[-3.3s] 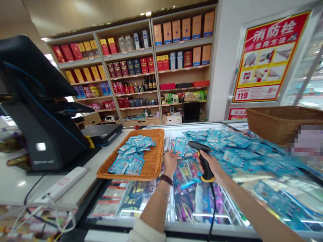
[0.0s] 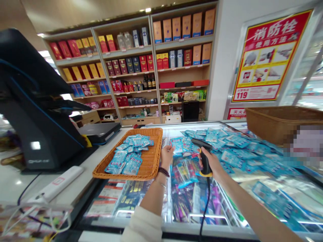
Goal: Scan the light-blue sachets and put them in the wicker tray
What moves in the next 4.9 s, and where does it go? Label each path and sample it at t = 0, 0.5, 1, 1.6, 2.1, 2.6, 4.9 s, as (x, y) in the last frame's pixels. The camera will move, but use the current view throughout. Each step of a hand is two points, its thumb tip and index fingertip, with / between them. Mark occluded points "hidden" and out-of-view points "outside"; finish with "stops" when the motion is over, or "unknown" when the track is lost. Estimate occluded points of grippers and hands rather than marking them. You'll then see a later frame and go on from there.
black and yellow barcode scanner: (204, 154) (201, 157) (201, 157) (202, 154) (177, 140) (202, 141) (203, 156)
right hand: (198, 146)/(199, 152) (194, 151)/(197, 160) (194, 152)/(197, 160) (196, 148)/(197, 154) (172, 133)/(172, 138) (198, 134)/(197, 139) (197, 148)/(198, 156)

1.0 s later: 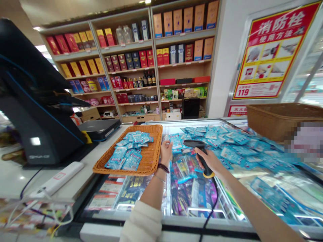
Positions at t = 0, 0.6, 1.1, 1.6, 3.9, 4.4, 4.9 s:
black and yellow barcode scanner: (200, 153) (202, 150) (176, 136) (202, 137) (203, 152) (188, 141) (199, 140)
right hand: (193, 148)/(196, 156) (196, 144)/(197, 151) (172, 130)/(172, 135) (198, 130)/(197, 136) (197, 144)/(198, 152) (184, 136)/(185, 140) (195, 133)/(195, 138)

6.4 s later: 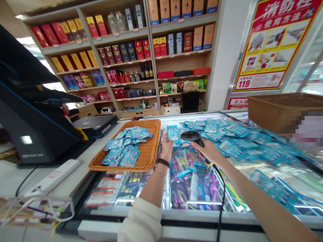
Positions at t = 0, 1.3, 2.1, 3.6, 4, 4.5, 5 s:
black and yellow barcode scanner: (197, 142) (198, 141) (197, 132) (223, 140) (202, 140) (189, 143) (188, 143)
light-blue sachet: hidden hidden hidden hidden (176, 137) (168, 130) (167, 131)
left hand: (174, 137)/(169, 132) (175, 137)/(171, 133) (134, 122)/(126, 117) (201, 146)/(197, 140) (177, 137)/(174, 140) (168, 133)/(166, 137) (168, 133)/(167, 137)
right hand: (190, 142)/(196, 149) (190, 141)/(197, 147) (191, 127)/(193, 131) (218, 132)/(217, 138) (196, 134)/(198, 141) (182, 140)/(188, 148) (181, 141)/(188, 149)

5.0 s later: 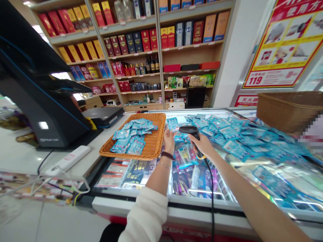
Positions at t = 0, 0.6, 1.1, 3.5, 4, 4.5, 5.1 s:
black and yellow barcode scanner: (193, 136) (190, 129) (166, 126) (202, 137) (202, 137) (202, 134) (159, 122)
light-blue sachet: (172, 124) (169, 118) (133, 126) hidden hidden hidden hidden
left hand: (173, 127)/(171, 130) (170, 121)/(169, 125) (140, 127)/(136, 123) unknown
right hand: (186, 134)/(193, 143) (183, 123)/(185, 130) (159, 120)/(164, 127) (195, 133)/(199, 143) (196, 133)/(199, 142) (196, 127)/(197, 134) (153, 117)/(156, 123)

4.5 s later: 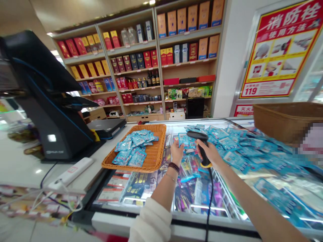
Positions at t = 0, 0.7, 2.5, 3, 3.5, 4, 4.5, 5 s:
black and yellow barcode scanner: (201, 145) (160, 133) (199, 146) (198, 147) (197, 147) (198, 148) (191, 137) (176, 136)
light-blue sachet: hidden hidden hidden (175, 136) (175, 135) (176, 137) (164, 129) hidden
right hand: (194, 139)/(196, 145) (154, 128)/(157, 135) (193, 145)/(198, 152) (192, 147)/(198, 153) (193, 147)/(198, 154) (192, 147)/(198, 154) (184, 132)/(188, 139) (169, 133)/(174, 138)

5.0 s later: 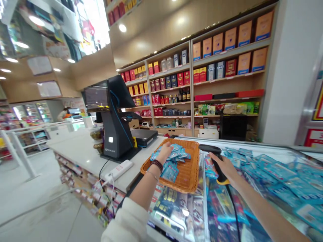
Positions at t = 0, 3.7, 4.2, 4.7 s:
black and yellow barcode scanner: (215, 159) (269, 171) (272, 181) (255, 181)
right hand: (207, 153)/(212, 160) (256, 159)/(259, 166) (260, 170)/(266, 181) (244, 175)/(252, 188)

